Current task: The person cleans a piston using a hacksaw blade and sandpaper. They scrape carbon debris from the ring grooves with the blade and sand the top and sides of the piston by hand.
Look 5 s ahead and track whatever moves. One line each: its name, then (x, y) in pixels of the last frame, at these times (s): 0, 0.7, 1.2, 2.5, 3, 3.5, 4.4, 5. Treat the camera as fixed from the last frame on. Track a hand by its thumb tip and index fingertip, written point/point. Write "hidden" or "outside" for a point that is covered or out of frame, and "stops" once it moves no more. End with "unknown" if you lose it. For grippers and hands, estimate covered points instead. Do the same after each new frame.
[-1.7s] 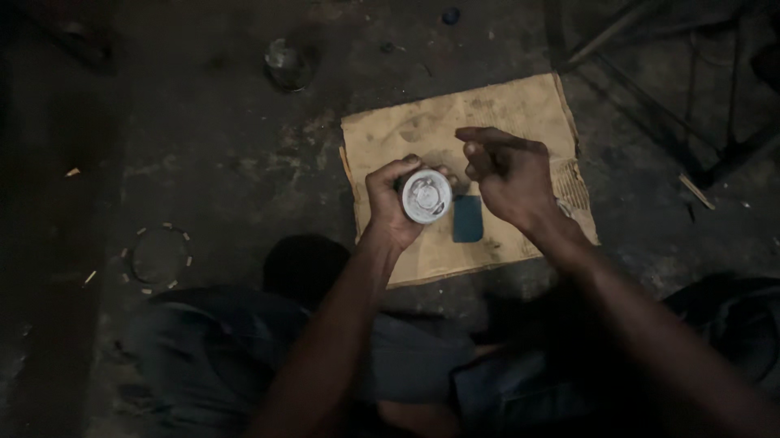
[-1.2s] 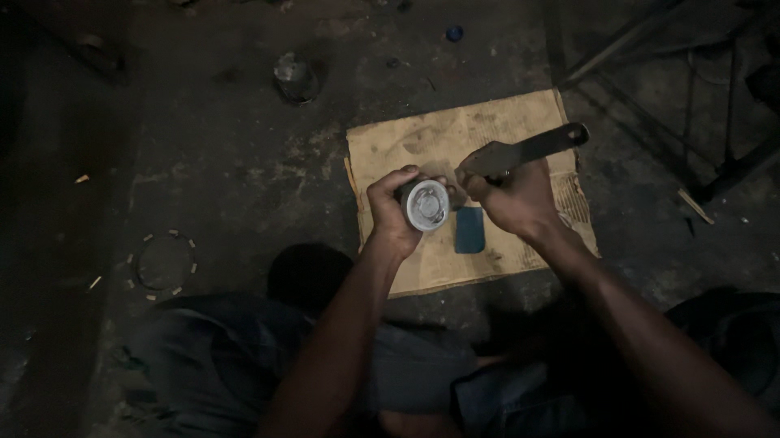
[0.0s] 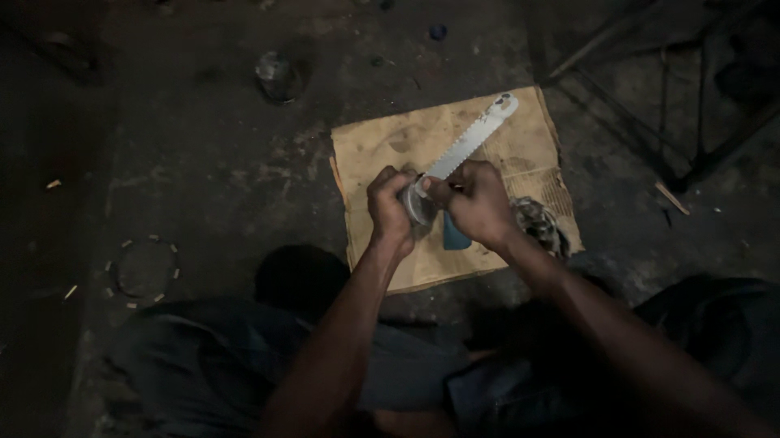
hacksaw blade: (469, 141) (477, 135) (467, 141) (471, 147) (467, 145) (459, 153) (457, 144) (451, 148)

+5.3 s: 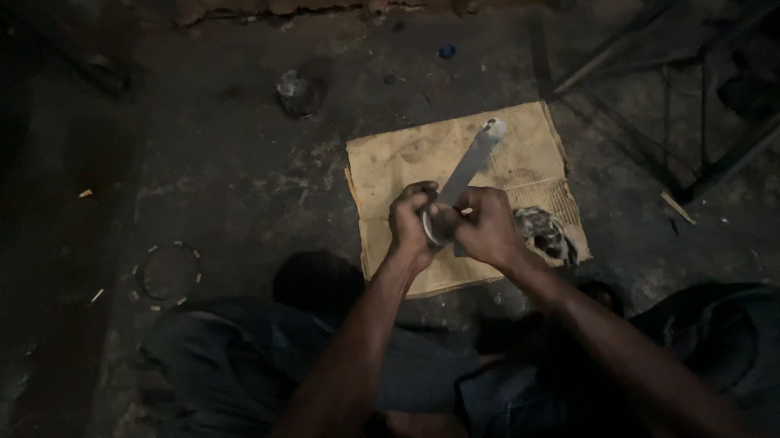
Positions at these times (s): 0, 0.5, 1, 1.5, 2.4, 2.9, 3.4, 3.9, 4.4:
hacksaw blade: (469, 165) (467, 173) (499, 170) (480, 165) (474, 171) (466, 171) (463, 174) (473, 163) (479, 173)
dirty grey rag: (545, 235) (545, 235) (545, 235) (545, 235) (545, 235) (545, 235) (545, 235) (545, 235) (505, 228)
left hand: (423, 196)/(433, 187) (426, 198)/(431, 186) (428, 191)/(431, 182) (431, 196)/(436, 192) (427, 196)/(428, 196) (423, 190)/(424, 190) (422, 196)/(425, 194) (426, 192)/(427, 190) (410, 186)/(423, 190)
right hand: (437, 209)/(441, 208) (438, 220)/(447, 218) (450, 201)/(454, 207) (447, 204)/(444, 198) (443, 213)/(444, 210) (440, 215)/(441, 210) (437, 222)/(443, 215) (444, 200)/(454, 201) (492, 220)/(484, 212)

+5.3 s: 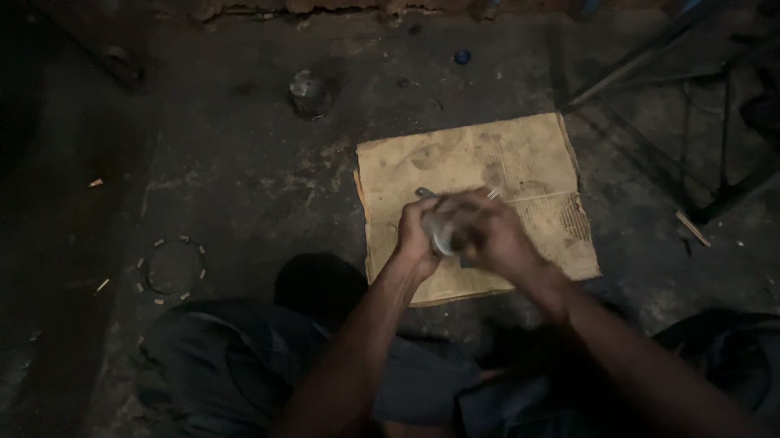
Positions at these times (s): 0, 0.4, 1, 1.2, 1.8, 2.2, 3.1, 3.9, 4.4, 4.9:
silver metal piston: (440, 231) (438, 233) (445, 230) (440, 232) (434, 213) (429, 221) (414, 212) (439, 221) (433, 217) (438, 233)
hacksaw blade: (424, 193) hidden hidden hidden hidden hidden (446, 210) (497, 171) (490, 212) (494, 240)
dirty grey rag: (456, 221) (442, 218) (455, 204) (448, 196) (482, 190) (441, 228) (568, 221) stops
left hand: (430, 195)/(454, 195) (430, 194)/(449, 196) (429, 199)/(452, 191) (427, 193)/(450, 193) (424, 174)/(456, 185) (430, 175)/(441, 190) (388, 177)/(411, 186) (431, 191)/(439, 188) (417, 187)/(439, 190) (453, 225)/(456, 217)
right hand: (459, 241)/(445, 221) (443, 231)/(441, 223) (454, 204)/(454, 194) (447, 216)/(452, 208) (481, 196)/(475, 171) (461, 235)/(435, 220) (473, 235)/(471, 220) (455, 194)/(455, 198) (474, 210)/(462, 172) (490, 208)/(480, 186)

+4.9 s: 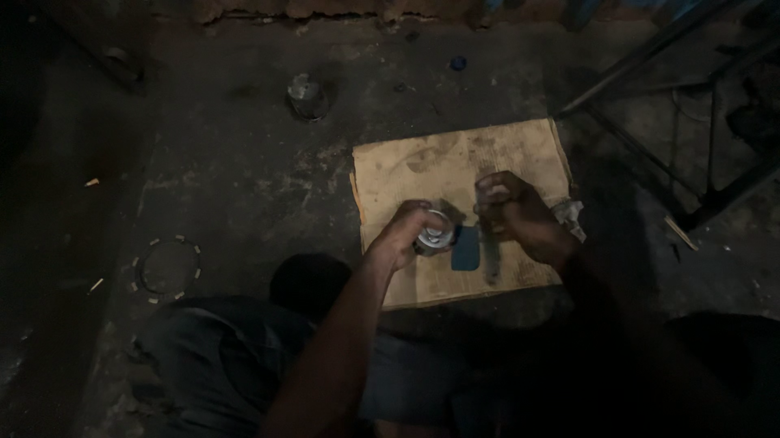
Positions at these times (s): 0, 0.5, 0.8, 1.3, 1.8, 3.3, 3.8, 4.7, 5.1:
hacksaw blade: (490, 238) (468, 219) (469, 217) (465, 228) (464, 243) hidden hidden hidden hidden
left hand: (449, 224)/(452, 216) (451, 232)/(437, 207) (454, 252)/(428, 200) (457, 249)/(434, 214) (457, 248)/(436, 218) (466, 241)/(445, 221) (462, 236)/(446, 221) (461, 232)/(443, 219) (464, 239)/(444, 222)
right hand: (486, 206)/(476, 185) (467, 227)/(460, 218) (463, 233)/(452, 218) (457, 238)/(458, 232) (464, 250)/(462, 247) (457, 244)/(454, 239) (458, 239)/(454, 245) (457, 238)/(450, 237) (454, 239)/(453, 236)

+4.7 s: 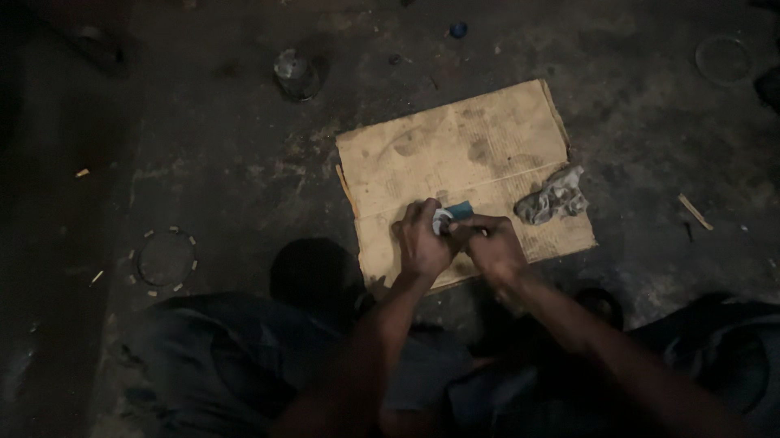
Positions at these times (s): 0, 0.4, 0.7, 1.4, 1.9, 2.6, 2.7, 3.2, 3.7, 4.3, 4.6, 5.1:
left hand: (461, 224)/(442, 210) (464, 231)/(443, 214) (457, 225)/(438, 208) (455, 228)/(440, 209) (458, 223)/(443, 211) (457, 222)/(442, 209) (456, 226)/(442, 212) (444, 226)/(441, 203) (456, 225)/(441, 207) (452, 235)/(442, 207) (459, 238)/(446, 204) (451, 239)/(446, 204)
right hand: (456, 230)/(450, 229) (453, 231)/(452, 228) (455, 231)/(450, 223) (454, 234)/(452, 224) (452, 230)/(453, 228) (455, 228)/(464, 224) (461, 233)/(474, 223) (465, 247)/(472, 232) (453, 226)/(460, 235) (468, 244)/(468, 232) (465, 244)/(472, 237) (470, 248)/(476, 246)

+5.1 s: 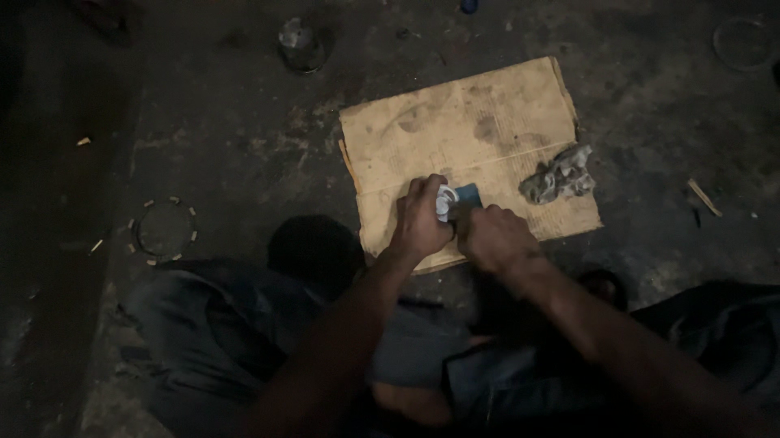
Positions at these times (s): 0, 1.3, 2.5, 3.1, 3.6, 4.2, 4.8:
left hand: (449, 218)/(445, 181) (452, 214)/(443, 182) (452, 233)/(447, 179) (452, 230)/(440, 180) (451, 225)/(436, 180) stops
right hand: (467, 226)/(473, 224) (464, 225)/(453, 221) (468, 214)/(472, 203) (458, 234)/(453, 223) (454, 235)/(448, 217) stops

